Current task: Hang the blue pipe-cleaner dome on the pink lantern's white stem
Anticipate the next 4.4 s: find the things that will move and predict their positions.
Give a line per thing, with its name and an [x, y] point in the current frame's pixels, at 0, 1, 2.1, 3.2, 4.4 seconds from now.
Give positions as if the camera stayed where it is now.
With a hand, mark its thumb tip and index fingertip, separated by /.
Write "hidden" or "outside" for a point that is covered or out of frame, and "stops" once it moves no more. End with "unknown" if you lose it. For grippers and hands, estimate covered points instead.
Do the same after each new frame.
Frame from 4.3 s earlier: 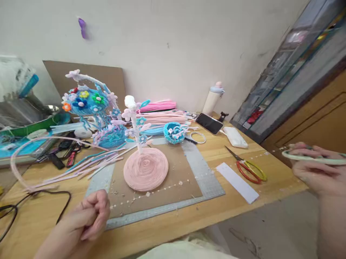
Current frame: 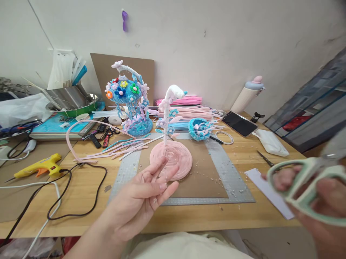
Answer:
pale green scissors: [319, 169] [235, 229] [232, 226] [229, 216] [247, 228]
long pearl bead string: [197, 174] [207, 176] [207, 177] [206, 176] [207, 179]
left hand: [169, 186]/[166, 156] [199, 179]/[194, 154] [203, 180]/[196, 154] [180, 188]/[183, 160] [193, 178]/[188, 178]
right hand: [307, 190]/[284, 191] outside/[239, 236] outside/[234, 232] [246, 234]/[228, 220] [252, 253]/[255, 233]

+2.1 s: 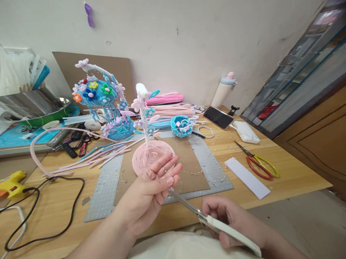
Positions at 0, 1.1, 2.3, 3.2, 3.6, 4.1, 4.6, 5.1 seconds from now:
pale green scissors: [208, 219] [206, 209] [222, 217] [209, 209] [207, 208] [210, 198] [212, 160] [207, 160]
short pearl bead strand: hidden hidden hidden hidden hidden hidden [161, 182] [150, 198]
left hand: [177, 179]/[171, 154] [154, 192]/[160, 161] [168, 178]/[165, 179] [175, 173]/[167, 178] [177, 175]/[170, 178] [187, 166]/[181, 169] [171, 175]/[166, 180] [144, 187]/[144, 197]
right hand: [226, 254]/[211, 224] [217, 225]/[206, 213] [226, 241]/[228, 221] [208, 231]/[218, 220] [205, 227]/[217, 219] [205, 208]/[217, 208] [217, 167]/[217, 164] [167, 184]/[162, 174]

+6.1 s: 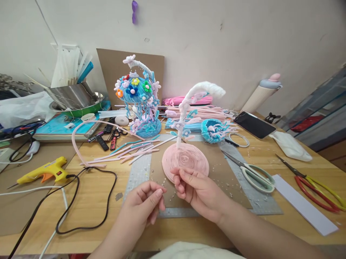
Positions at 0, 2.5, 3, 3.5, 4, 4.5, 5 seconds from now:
pale green scissors: [249, 173] [249, 169] [248, 168] [249, 168] [306, 156] [330, 176] [319, 201]
short pearl bead strand: [169, 193] [158, 182] stops
right hand: [179, 172]/[172, 172] [261, 176]/[254, 171] [258, 176]/[254, 170] [258, 174]/[254, 169] [299, 167]/[293, 160] [335, 182]/[312, 188] [337, 220]/[304, 222]

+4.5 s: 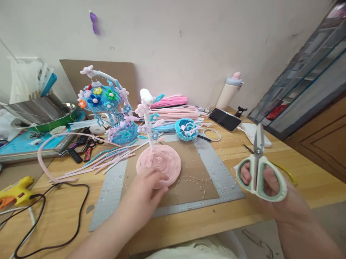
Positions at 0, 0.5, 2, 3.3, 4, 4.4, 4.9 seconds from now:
pale green scissors: [258, 162] [251, 185] [203, 175] [209, 221] [207, 218] [206, 216] [208, 215]
long pearl bead string: [196, 182] [197, 182] [181, 189] [181, 184] [184, 184] stops
left hand: [164, 186]/[169, 182] [184, 202]/[185, 209] [180, 196]/[188, 209] [172, 185]/[173, 196] [175, 186]/[176, 200] [178, 184]/[177, 197] [169, 181]/[174, 183]
right hand: [263, 166]/[251, 174] [260, 199]/[246, 205] [192, 185]/[187, 185] [215, 254]/[218, 234] [208, 243]/[217, 232] [206, 235]/[217, 230] unknown

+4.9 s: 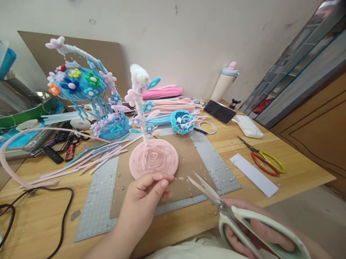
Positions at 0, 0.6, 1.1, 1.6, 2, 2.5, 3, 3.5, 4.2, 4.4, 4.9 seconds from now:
pale green scissors: [211, 213] [215, 213] [216, 209] [211, 218] [218, 213] [212, 214] [208, 215] [207, 214] [206, 156] [208, 162] [208, 162]
long pearl bead string: [184, 180] [187, 178] [186, 180] [186, 180] [187, 182] [186, 178] [187, 182] [187, 182] [191, 183] hidden hidden
short pearl bead strand: [120, 188] [120, 188] [120, 188] [120, 188] [120, 188] [120, 188] [120, 188] [120, 188] [120, 188] [120, 188] [113, 193]
short pearl bead strand: hidden hidden hidden hidden hidden hidden hidden hidden [178, 192] [165, 198] [122, 209]
left hand: [168, 180]/[173, 182] [168, 182]/[161, 190] [171, 184]/[163, 193] [173, 183]/[173, 187] [173, 182]/[169, 186] [171, 179]/[171, 185] [172, 184]/[172, 193] [175, 186]/[174, 197] [178, 190]/[181, 197] [170, 196]/[174, 201] [121, 196]/[124, 194]

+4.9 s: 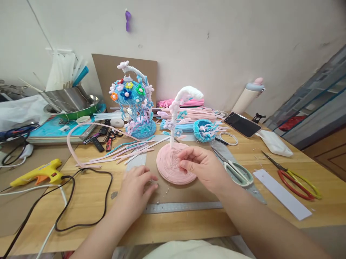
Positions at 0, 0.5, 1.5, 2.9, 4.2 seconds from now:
short pearl bead strand: [152, 178] [148, 180] [173, 183] [166, 179] [164, 186]
short pearl bead strand: [168, 187] [168, 189] [178, 175] [174, 168] [168, 183]
left hand: [154, 183]/[156, 182] [150, 168]/[149, 168] [181, 180]/[182, 186] [168, 176]/[165, 168] [162, 189]/[156, 189]
right hand: [177, 163]/[179, 159] [175, 172]/[176, 168] [176, 172]/[176, 169] [184, 158]/[185, 157] [174, 174]/[177, 172]

